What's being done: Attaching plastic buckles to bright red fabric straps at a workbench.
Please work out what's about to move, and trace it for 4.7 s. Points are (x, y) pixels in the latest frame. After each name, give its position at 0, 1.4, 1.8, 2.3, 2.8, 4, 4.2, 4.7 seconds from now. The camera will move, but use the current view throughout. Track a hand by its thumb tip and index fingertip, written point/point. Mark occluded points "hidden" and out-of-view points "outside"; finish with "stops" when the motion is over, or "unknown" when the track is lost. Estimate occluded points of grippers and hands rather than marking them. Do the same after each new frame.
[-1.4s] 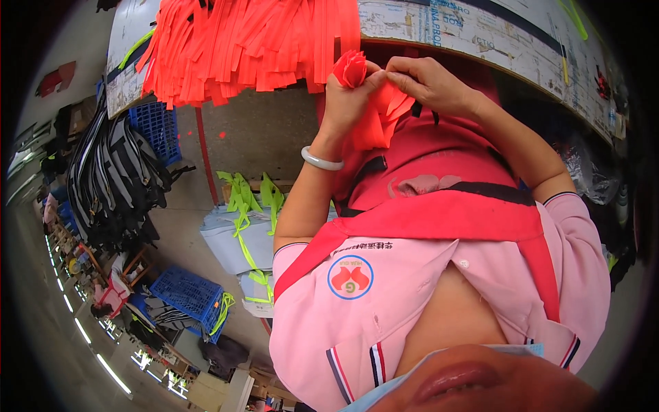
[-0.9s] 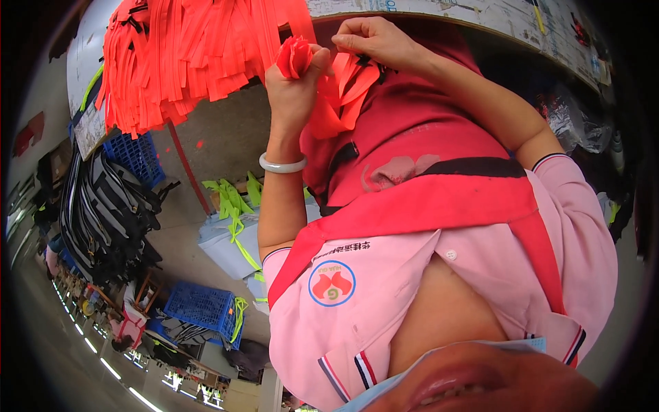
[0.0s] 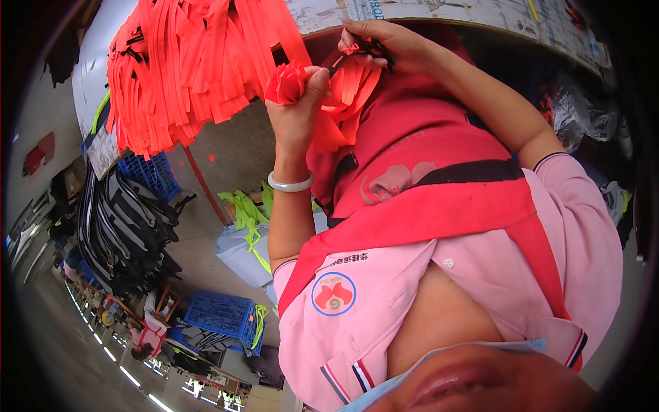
bundle of red fabric straps: (324, 101) (329, 100) (340, 96) (344, 94) (344, 94) (322, 103) (324, 103) (332, 104)
handful of black plastic buckles: (373, 48) (385, 78) (390, 76) (393, 73) (391, 78) (397, 87) (398, 88) (386, 88)
black plastic buckle: (341, 59) (368, 76) (369, 73) (373, 69) (374, 74) (343, 99) (347, 101) (362, 88)
left hand: (324, 72)/(325, 75) (339, 73)/(337, 63) (346, 72)/(344, 62) (351, 70)/(351, 62) (348, 70)/(352, 62) (326, 73)/(329, 64) (330, 76)/(332, 68) (340, 78)/(335, 66)
right hand: (346, 22)/(353, 48) (349, 57)/(342, 61) (352, 55)/(347, 60) (349, 52)/(350, 57) (349, 58)/(349, 59) (353, 73)/(353, 72) (351, 78)/(357, 77) (346, 62)/(342, 57)

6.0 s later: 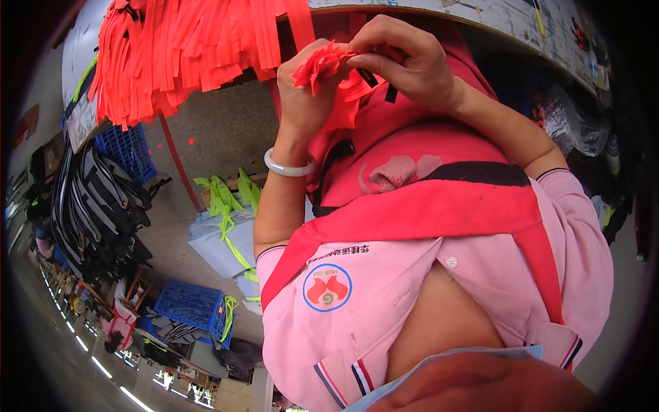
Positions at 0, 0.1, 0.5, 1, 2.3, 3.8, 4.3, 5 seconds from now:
bundle of red fabric straps: (336, 84) (335, 85) (335, 89) (336, 88) (379, 57) (321, 76) (327, 67) (335, 62)
handful of black plastic buckles: (392, 89) (390, 89) (389, 94) (388, 92) hidden hidden (346, 37) (374, 44)
black plastic buckle: (368, 77) (367, 78) (368, 83) (367, 82) (379, 31) outside stops
red fabric strap: hidden hidden hidden hidden (413, 58) outside stops
left hand: (347, 65)/(347, 50) (346, 67)/(347, 49) (346, 69)/(347, 53) (349, 69)/(349, 59) (381, 19)/(388, 19) (273, 59)/(281, 55) (318, 38)/(322, 33) (321, 29)/(318, 24)
right hand: (357, 65)/(355, 50) (357, 66)/(357, 53) (355, 70)/(354, 56) (353, 68)/(353, 55) (391, 3)/(394, 8) unknown

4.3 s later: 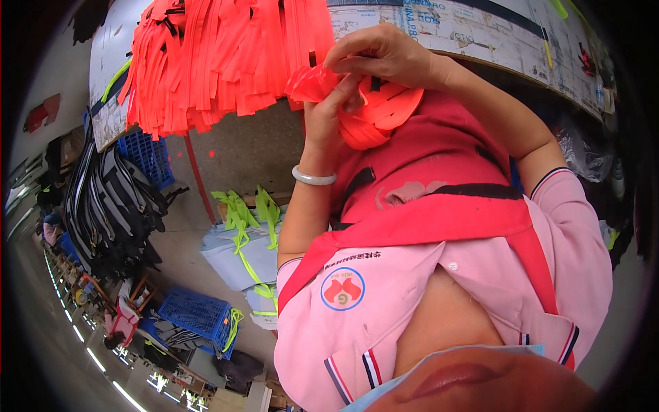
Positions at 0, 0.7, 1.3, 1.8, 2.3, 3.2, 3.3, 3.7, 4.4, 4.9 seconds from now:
bundle of red fabric straps: (355, 105) (364, 102) (368, 108) (372, 108) (372, 108) (369, 113) (371, 113) (370, 109) (377, 109) (380, 110)
handful of black plastic buckles: (375, 81) (398, 88) (396, 94) (406, 114) (412, 104) (423, 86) (421, 91) (443, 73) (433, 109) (434, 108)
black plastic buckle: hidden hidden hidden hidden hidden (383, 76) (385, 87) (417, 65) (413, 97) (413, 95)
left hand: (350, 78)/(353, 73) (353, 70)/(350, 65) (366, 90)/(363, 79) (378, 83)/(371, 83) (388, 89)/(385, 87) (378, 92)/(379, 91) (382, 95)/(383, 93) (386, 92)/(386, 80) (385, 84)/(386, 75) (388, 89)/(389, 85)
right hand: (340, 70)/(331, 64) (369, 65)/(368, 62) (369, 78)/(375, 88) (367, 85)/(372, 96) (370, 53)/(371, 57) (393, 60)/(386, 75) (389, 70)/(376, 81) (416, 38)/(397, 40) (400, 67)/(392, 72) (392, 71)/(398, 78)

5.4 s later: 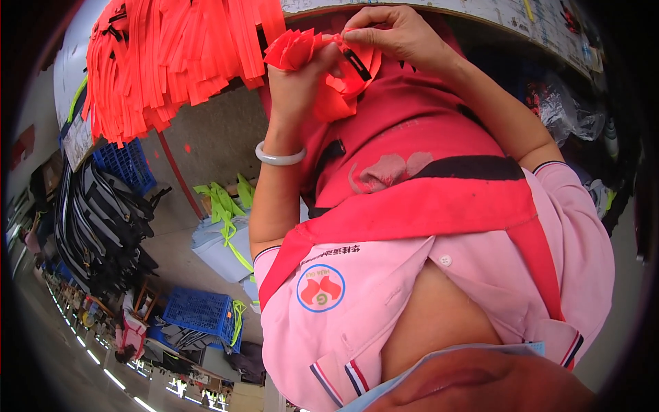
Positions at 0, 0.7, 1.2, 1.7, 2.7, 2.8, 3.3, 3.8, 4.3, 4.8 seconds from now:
bundle of red fabric straps: (329, 76) (314, 83) (321, 78) (323, 83) (323, 89) (324, 88) (326, 89) (326, 90) (331, 79) (356, 59)
handful of black plastic buckles: (407, 66) (400, 72) (387, 59) (372, 45) (369, 54) (369, 53) (370, 54) (373, 56) hidden hidden
black plastic buckle: (356, 64) (345, 81) (354, 56) (344, 71) (345, 79) (345, 77) (349, 83) (344, 85) (348, 74) (361, 35)
left hand: (333, 46)/(334, 38) (323, 56)/(329, 50) (327, 49)/(324, 40) (328, 58)/(326, 42) (328, 65)/(324, 48) (329, 65)/(327, 51) (331, 70)/(329, 61) (333, 69)/(334, 57) (336, 57)/(337, 43) (352, 21)/(364, 21)
right hand: (356, 33)/(344, 32) (348, 51)/(351, 56) (342, 37)/(339, 40) (338, 59)/(330, 43) (337, 64)/(330, 51) (340, 63)/(332, 51) (339, 67)/(334, 56) (340, 66)/(333, 56) (341, 49)/(335, 42) (362, 7)/(365, 15)

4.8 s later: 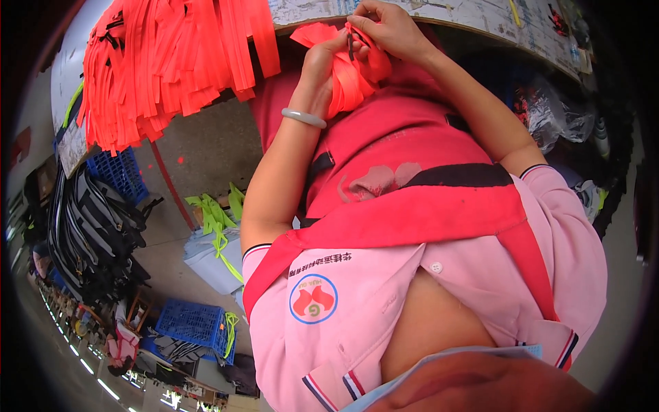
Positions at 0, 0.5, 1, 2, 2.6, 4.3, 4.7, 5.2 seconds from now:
bundle of red fabric straps: (346, 70) (353, 66) (334, 67) (303, 87) (307, 84) (324, 69) (328, 70) (322, 73)
handful of black plastic buckles: hidden hidden hidden hidden hidden (368, 59) (375, 58) (391, 53)
black plastic buckle: (350, 46) (349, 29) (346, 58) hidden hidden outside stops
red fabric strap: (377, 62) (376, 55) (368, 69) (228, 24) stops
left hand: (342, 32)/(354, 33) (343, 23)/(351, 23) (336, 31)/(335, 27) (267, 64)/(273, 61) (295, 52)/(299, 45) (334, 48)/(336, 45) (341, 51)/(341, 45) (328, 50)/(325, 47)
right hand: (352, 18)/(354, 26) (349, 9)/(352, 13) (349, 41)/(346, 35) outside (290, 46)/(286, 41) (337, 33)/(322, 36) (341, 32)/(326, 35) (357, 33)/(347, 44)

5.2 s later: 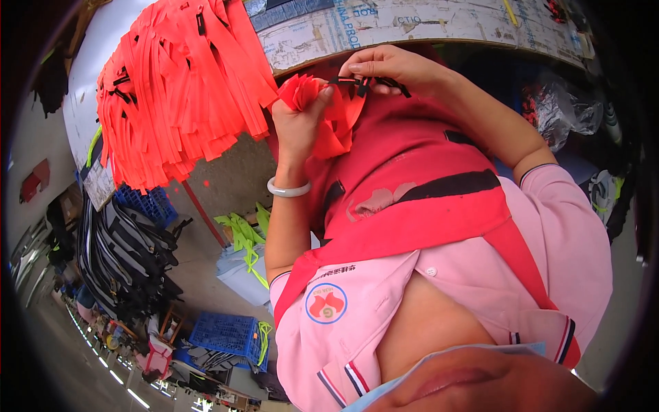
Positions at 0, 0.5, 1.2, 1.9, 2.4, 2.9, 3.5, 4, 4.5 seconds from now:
handful of black plastic buckles: (389, 84) (398, 100) (392, 105) (386, 107) (385, 107) (393, 106) (384, 104) (386, 104) (389, 106)
black plastic buckle: (348, 81) (346, 84) (344, 87) (361, 101) (361, 95) (369, 99) (358, 96) (362, 100) (349, 105)
left hand: (329, 90)/(326, 86) (341, 91)/(341, 88) (324, 94)/(323, 92) (333, 86)/(336, 79) (333, 87)/(336, 81) (341, 92)/(344, 87) (336, 91)/(340, 86) (336, 94)/(341, 90) (326, 95)/(328, 89)
right hand: (353, 71)/(346, 80) (354, 94)/(352, 98) (352, 73)/(342, 85) (344, 79)/(336, 81) (344, 76)/(337, 79) (343, 79)/(347, 82) (343, 80)/(342, 84) (341, 84)/(341, 84) (341, 85)/(336, 82)

